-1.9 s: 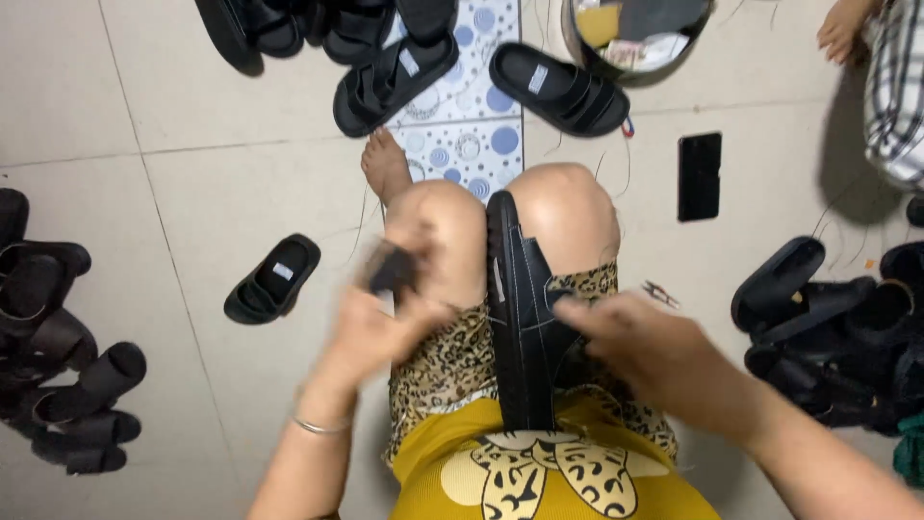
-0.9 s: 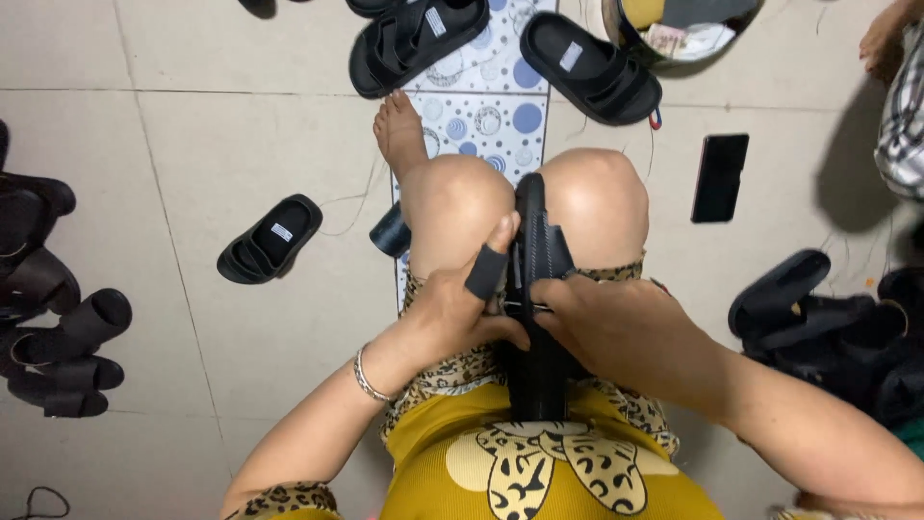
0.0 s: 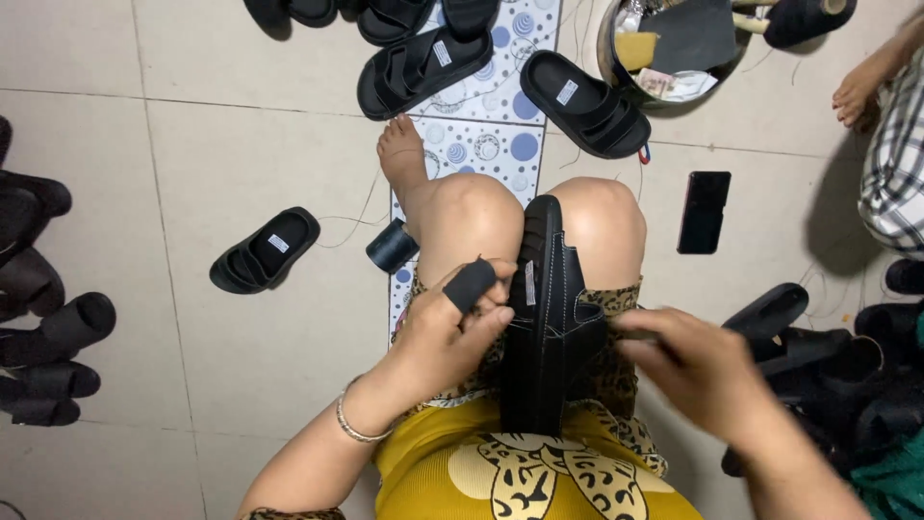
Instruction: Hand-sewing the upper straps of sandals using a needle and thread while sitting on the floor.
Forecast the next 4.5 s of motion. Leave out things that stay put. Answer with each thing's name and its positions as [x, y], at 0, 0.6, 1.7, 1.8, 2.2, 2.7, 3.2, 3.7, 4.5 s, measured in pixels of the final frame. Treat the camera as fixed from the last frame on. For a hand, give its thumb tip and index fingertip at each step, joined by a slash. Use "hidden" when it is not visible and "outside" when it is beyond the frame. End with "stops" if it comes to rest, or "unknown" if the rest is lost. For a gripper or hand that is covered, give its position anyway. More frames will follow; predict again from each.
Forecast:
sewing awl: [614, 326] [768, 269] [654, 309] [654, 309] [650, 313] [647, 310] [645, 339] [684, 292] outside
small white sticker: [530, 282] [530, 282] [539, 280] [540, 279] [541, 278] [486, 242] [352, 195] stops
dark sewing thread: [577, 325] [580, 314] [588, 316] [587, 315] [585, 316] [581, 311] [579, 317] [582, 313] [556, 314]
left hand: [501, 314]/[510, 277] [494, 307]/[495, 297] [524, 265]/[505, 299] [524, 264]/[506, 295] [518, 265]/[507, 286] [458, 248]/[461, 271] [208, 198]/[155, 166] [560, 354]/[561, 346] [482, 357]/[491, 378]
right hand: [640, 354]/[626, 324] [731, 275]/[716, 273] [628, 312]/[614, 306] [627, 311]/[613, 305] [622, 314]/[609, 307] [628, 317]/[610, 307] [620, 341]/[613, 345] [665, 304]/[642, 303] [892, 247]/[901, 236]

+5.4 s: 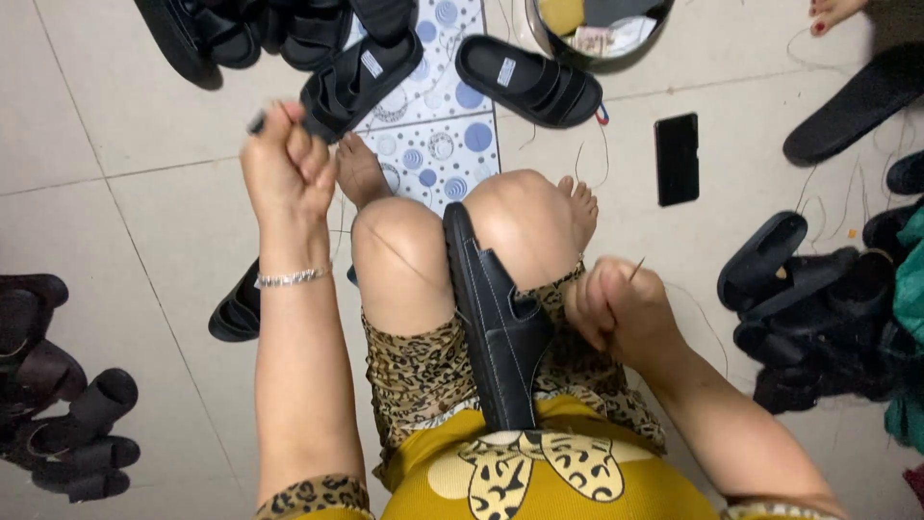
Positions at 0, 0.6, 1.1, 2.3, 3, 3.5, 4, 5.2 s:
sewing awl: [632, 276] [548, 310] [561, 325] [602, 319] [583, 295] [572, 284] [589, 321] [585, 337]
dark sewing thread: [419, 272] [399, 307] [399, 307] [539, 327] [527, 325] [491, 320] [510, 338] [493, 318]
left hand: [271, 111]/[299, 119] [497, 385]/[470, 268] [499, 383]/[470, 252] [483, 352]/[484, 323] [515, 363]/[500, 385] [531, 383]/[524, 375] [499, 401]/[481, 420] [439, 450]/[447, 449]
right hand: [614, 276]/[607, 322] [589, 370]/[558, 317] [572, 352]/[530, 322] [647, 345]/[611, 295] [565, 318]/[551, 318] [550, 314]/[518, 314] [556, 343]/[553, 357] [537, 347]/[522, 352]

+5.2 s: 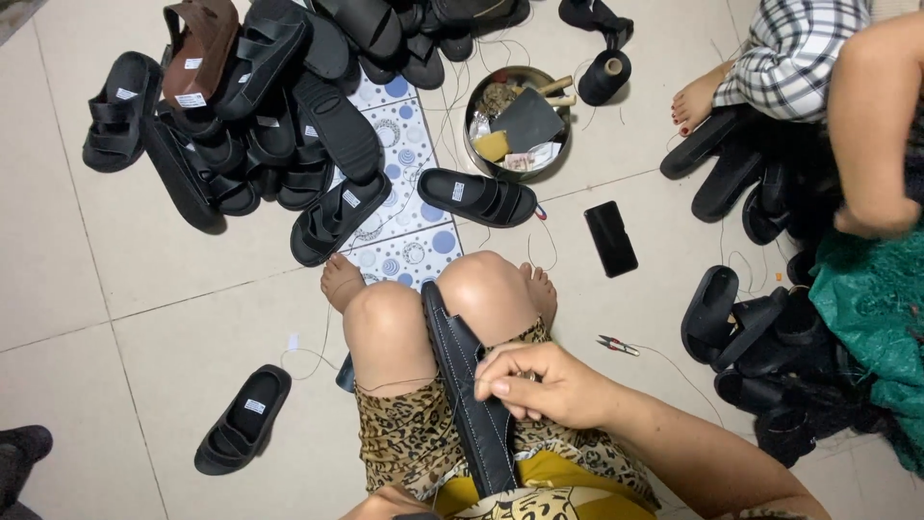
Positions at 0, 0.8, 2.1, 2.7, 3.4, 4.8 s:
sewing awl: [531, 376] [572, 325] [502, 377] [503, 363] [484, 379] [516, 370]
dark sewing thread: [459, 380] [488, 366] [446, 386] [448, 383] [451, 380] [455, 403]
left hand: outside [417, 419]/[444, 421] [462, 430]/[423, 310] [471, 423]/[429, 310] [446, 395]/[447, 387] [432, 474]/[428, 500]
right hand: [493, 392]/[480, 399] [561, 328]/[544, 298] [520, 395]/[484, 371] [538, 392]/[483, 358] [494, 391]/[478, 353] [482, 391]/[461, 400]

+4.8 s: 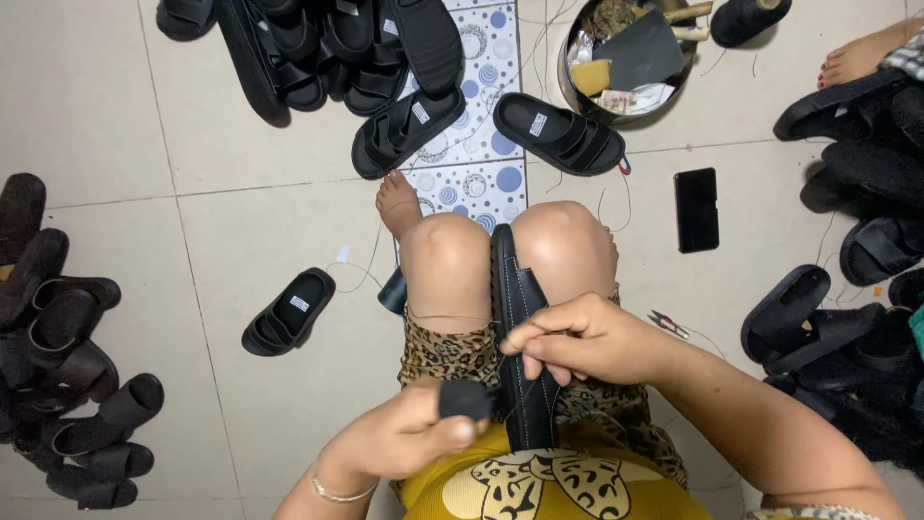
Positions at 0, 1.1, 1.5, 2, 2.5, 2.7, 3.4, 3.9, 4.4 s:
sewing awl: [572, 334] [666, 272] [700, 249] [563, 320] [524, 322] [540, 317] [543, 311] stops
dark sewing thread: [502, 354] [475, 261] [458, 306] hidden hidden hidden [480, 315] [429, 309] [489, 317]
left hand: [476, 419]/[464, 441] [443, 159]/[463, 154] [312, 194]/[313, 211] [502, 363]/[485, 252] [515, 356]/[480, 232] [500, 332]/[468, 273] [450, 303]/[438, 253] [498, 327]/[485, 289] [495, 311]/[489, 310]
right hand: [532, 348]/[508, 351] [595, 365]/[554, 352] [658, 245]/[667, 214] [573, 343]/[537, 319] [543, 330]/[540, 311] [538, 327]/[526, 293] [687, 295]/[655, 263] [558, 316]/[531, 303] [533, 317]/[525, 287]

